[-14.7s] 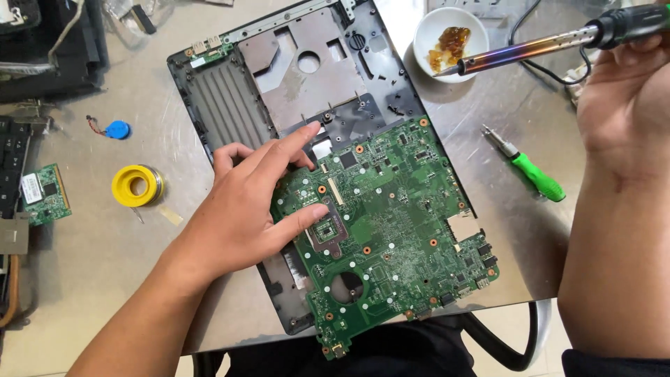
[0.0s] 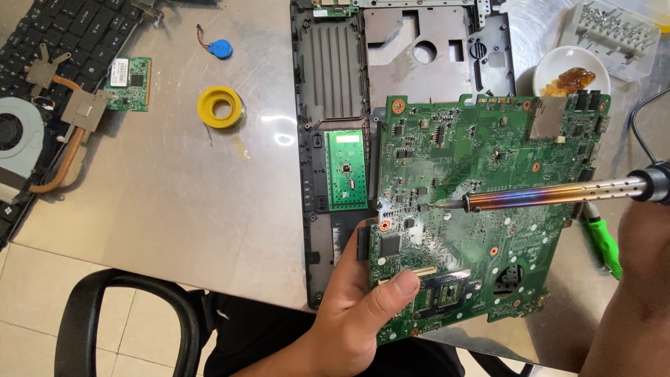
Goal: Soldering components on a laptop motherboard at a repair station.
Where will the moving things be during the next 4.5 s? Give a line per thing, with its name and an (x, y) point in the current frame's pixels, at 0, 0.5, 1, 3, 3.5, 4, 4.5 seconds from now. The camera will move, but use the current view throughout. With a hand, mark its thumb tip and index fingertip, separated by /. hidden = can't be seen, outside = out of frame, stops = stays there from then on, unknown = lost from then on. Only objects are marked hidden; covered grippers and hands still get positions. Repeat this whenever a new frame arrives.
left hand: (406, 269)/(402, 220) (407, 275)/(406, 227) (404, 275)/(401, 225) (401, 275)/(391, 221) (394, 271)/(384, 217) stops

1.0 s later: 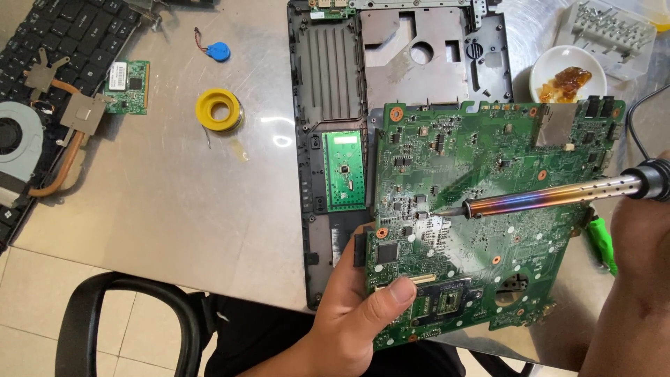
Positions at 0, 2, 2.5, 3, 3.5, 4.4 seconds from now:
left hand: (402, 275)/(399, 225) (399, 275)/(389, 221) (393, 270)/(382, 218) (394, 275)/(383, 220) (394, 276)/(380, 220) (395, 275)/(387, 221)
right hand: (657, 172)/(655, 189) outside outside outside/(666, 203) outside/(660, 199) outside

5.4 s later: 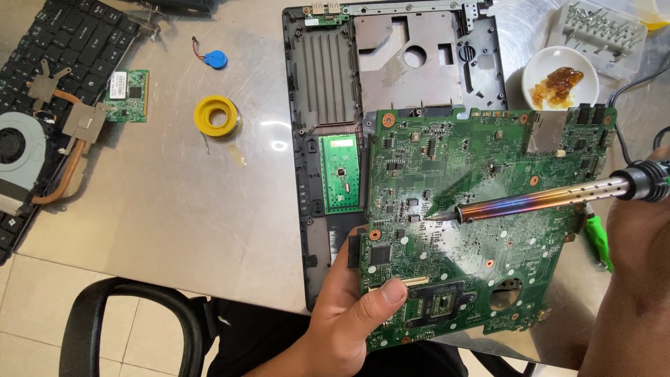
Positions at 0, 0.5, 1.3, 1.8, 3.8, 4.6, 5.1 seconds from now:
left hand: (393, 277)/(388, 226) (391, 278)/(385, 228) (392, 280)/(388, 233) (393, 281)/(392, 235) (391, 279)/(390, 229) (403, 276)/(400, 228) (406, 275)/(398, 231)
right hand: (668, 172)/(660, 177) outside/(668, 166) outside outside/(669, 158) outside outside/(661, 175) outside

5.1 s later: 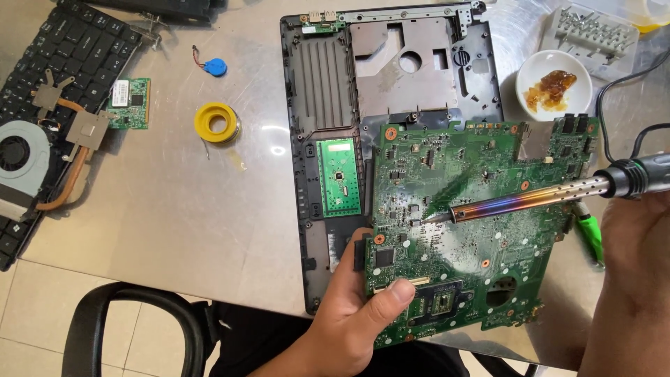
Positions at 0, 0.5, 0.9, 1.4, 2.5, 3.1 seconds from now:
soldering iron: (572, 191) (572, 190) (574, 185) (570, 189) (570, 174) (566, 174)
right hand: outside outside/(662, 160) outside outside/(669, 168) outside/(664, 151) (657, 146)/outside

